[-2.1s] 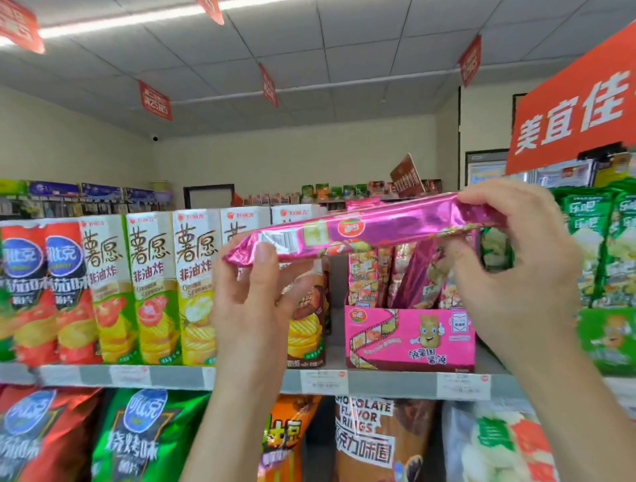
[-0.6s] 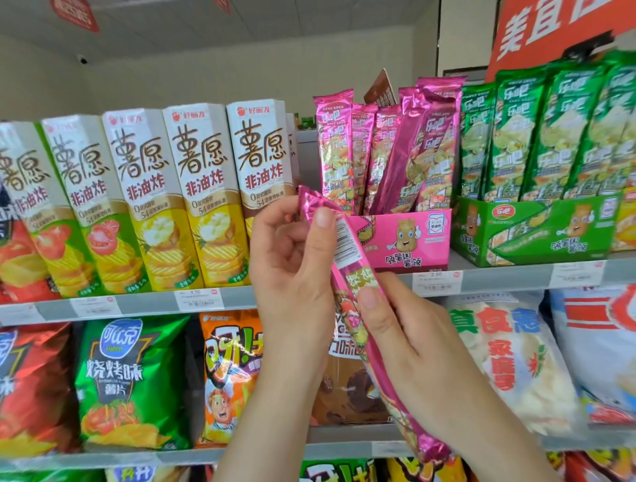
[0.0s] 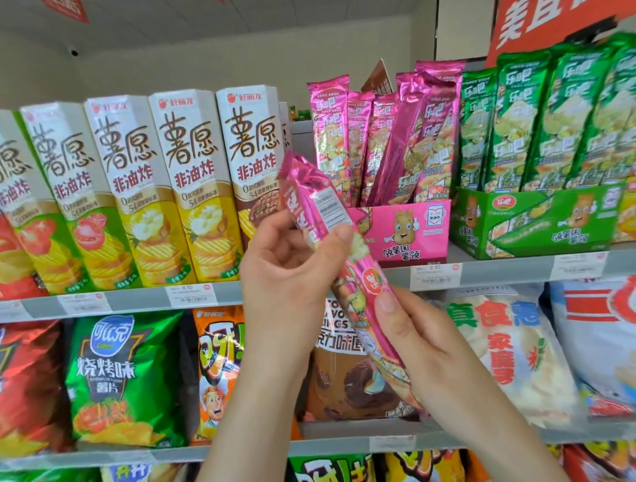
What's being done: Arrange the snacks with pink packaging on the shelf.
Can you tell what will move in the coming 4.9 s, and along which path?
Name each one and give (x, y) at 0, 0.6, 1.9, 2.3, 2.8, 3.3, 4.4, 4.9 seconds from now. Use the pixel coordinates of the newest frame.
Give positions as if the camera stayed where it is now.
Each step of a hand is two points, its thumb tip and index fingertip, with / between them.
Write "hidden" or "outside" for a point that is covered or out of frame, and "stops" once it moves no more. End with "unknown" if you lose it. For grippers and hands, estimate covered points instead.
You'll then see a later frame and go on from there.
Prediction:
long pink snack pack: (356, 278) (342, 259) (349, 247) (363, 225) (335, 34) outside (376, 158) hidden
left hand: (350, 229)/(331, 212) (381, 248)/(338, 216) (341, 194)/(325, 175) (323, 112)/(308, 122) outside outside (383, 116)/(404, 102) (381, 98)/(382, 102)
right hand: (383, 299)/(345, 289) (379, 317)/(357, 279) (389, 348)/(375, 322) (406, 320)/(390, 291) (449, 132)/(435, 97) (399, 59)/(408, 44) (395, 93)/(397, 58) (411, 97)/(393, 83)

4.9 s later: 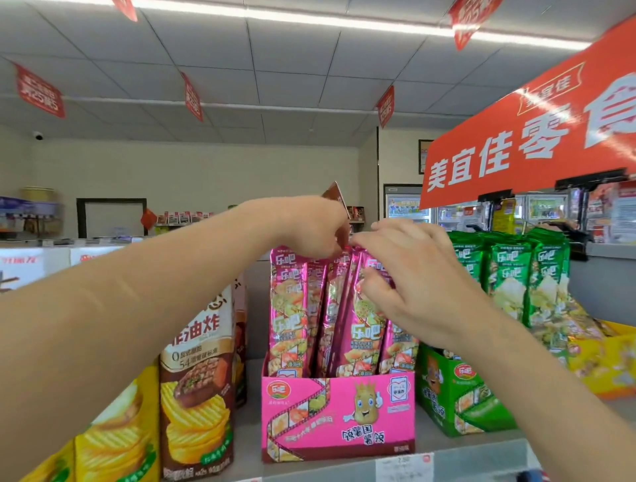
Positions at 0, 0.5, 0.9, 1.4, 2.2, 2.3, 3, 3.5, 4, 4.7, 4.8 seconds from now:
long pink snack pack: hidden (326, 309) (331, 256) (307, 124) (406, 372) (397, 384) outside outside outside outside outside
left hand: (338, 250)/(338, 250) (338, 262)/(316, 256) (337, 192)/(327, 192) (246, 93)/(227, 77) (314, 473)/(285, 375) outside/(274, 393) (283, 465)/(266, 408) outside/(311, 402) outside outside outside
right hand: (367, 268)/(349, 245) (351, 250)/(343, 247) (352, 256)/(339, 232) (354, 207)/(356, 185) (442, 340)/(504, 269) (438, 363)/(505, 299) outside outside outside outside outside

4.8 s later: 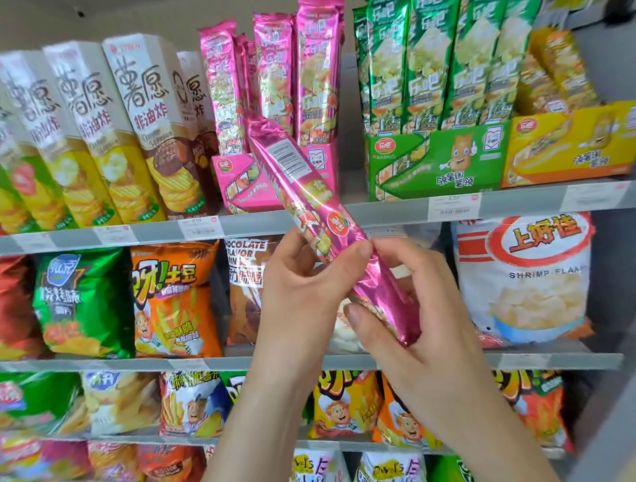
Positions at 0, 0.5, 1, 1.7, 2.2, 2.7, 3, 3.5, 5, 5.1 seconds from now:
long pink snack pack: (333, 227) (345, 209) (308, 210) (310, 180) (292, 213) (289, 218) (292, 225) (291, 253) outside outside
left hand: (372, 247)/(362, 236) (346, 247)/(352, 221) (321, 241)/(338, 223) (364, 278)/(350, 235) (355, 274)/(350, 250) (348, 276)/(342, 250) (329, 279)/(339, 250) (306, 272)/(304, 243) outside outside
right hand: (351, 306)/(365, 242) (402, 270)/(374, 238) (339, 326)/(352, 257) (346, 319)/(373, 250) (350, 327)/(373, 270) (339, 342)/(352, 325) (337, 332)/(358, 281) (331, 318)/(341, 293) (218, 18)/outside (237, 40)/(268, 23)

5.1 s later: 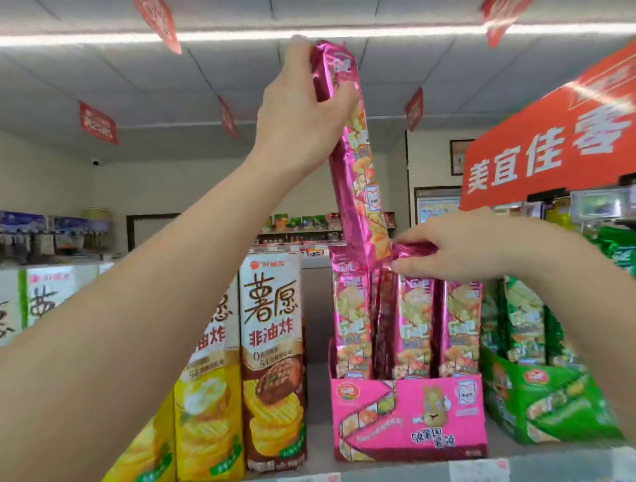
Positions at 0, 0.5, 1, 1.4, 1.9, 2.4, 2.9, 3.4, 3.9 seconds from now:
long pink snack pack: (353, 157) (378, 144) (399, 250) (393, 296) (397, 306) hidden hidden hidden hidden
long pink snack pack: hidden hidden hidden hidden hidden hidden (382, 214) (433, 134) (584, 293)
left hand: (349, 77)/(327, 64) (391, 72)/(365, 63) (412, 214)/(407, 189) (386, 263)/(397, 256) (391, 231)/(401, 229) (362, 263)/(352, 251) (381, 155)/(371, 152) (397, 151)/(380, 137) (531, 360)/(492, 326)
right hand: (384, 265)/(386, 241) (404, 265)/(406, 259) (406, 265)/(402, 258) (404, 266)/(395, 249) (400, 260)/(393, 231) (403, 260)/(401, 251) (383, 242)/(380, 235) (478, 136)/(480, 128) (615, 259)/outside

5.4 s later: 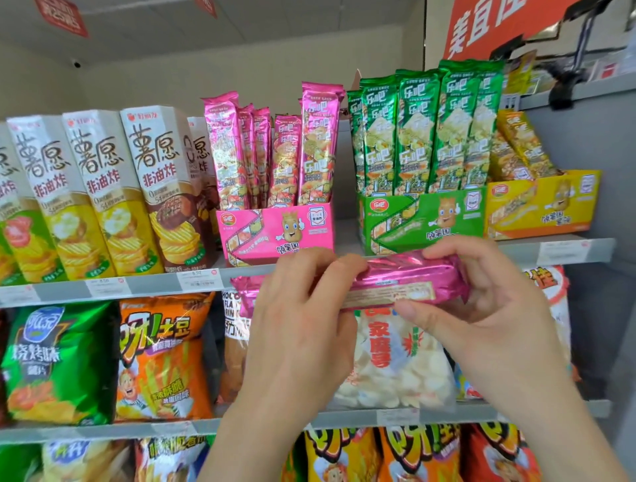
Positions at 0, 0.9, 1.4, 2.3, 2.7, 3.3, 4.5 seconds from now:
long pink snack pack: (358, 281) (331, 277) (308, 285) (322, 297) (317, 296) (334, 296) (232, 53)
left hand: (341, 304)/(357, 255) (293, 269)/(254, 231) (315, 270)/(312, 256) (308, 241)/(322, 244) (278, 218)/(288, 217) (288, 196)/(306, 200) (228, 0)/outside
right hand: (390, 314)/(421, 256) (392, 350)/(397, 293) (358, 379)/(376, 308) (371, 398)/(374, 390) (379, 378)/(351, 348) (380, 371)/(360, 343) (310, 121)/(308, 98)

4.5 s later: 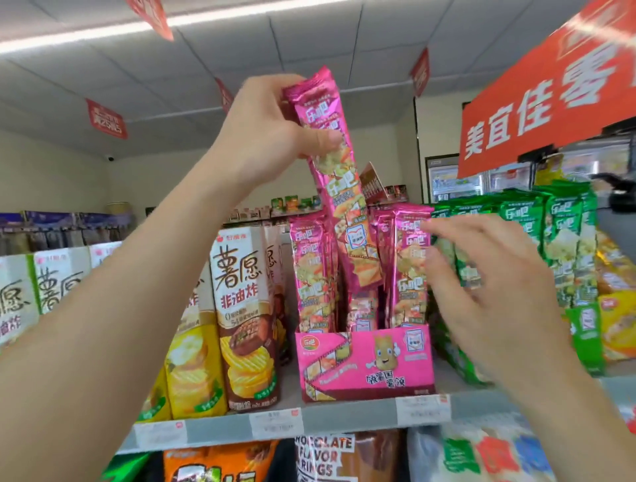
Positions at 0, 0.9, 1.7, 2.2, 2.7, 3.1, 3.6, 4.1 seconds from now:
long pink snack pack: (341, 184) (367, 264) (369, 269) (373, 271) (383, 270) (378, 265) (384, 267) (384, 267)
pink cardboard display box: (365, 364) (365, 364) (365, 364) (365, 364) (365, 364) (365, 364) (367, 362) (378, 355)
left hand: (342, 141)/(328, 122) (378, 185)/(367, 215) (363, 207)/(363, 221) (395, 224)/(354, 228) (381, 213)/(359, 229) (367, 203)/(347, 217) (349, 233)/(354, 201) (336, 254)/(347, 199)
right hand: (432, 250)/(421, 224) (328, 345)/(354, 333) (356, 350)/(353, 326) (348, 350)/(355, 324) (360, 348)/(372, 336) (379, 363)/(363, 333) (387, 354)/(372, 338) (393, 327)/(385, 317)

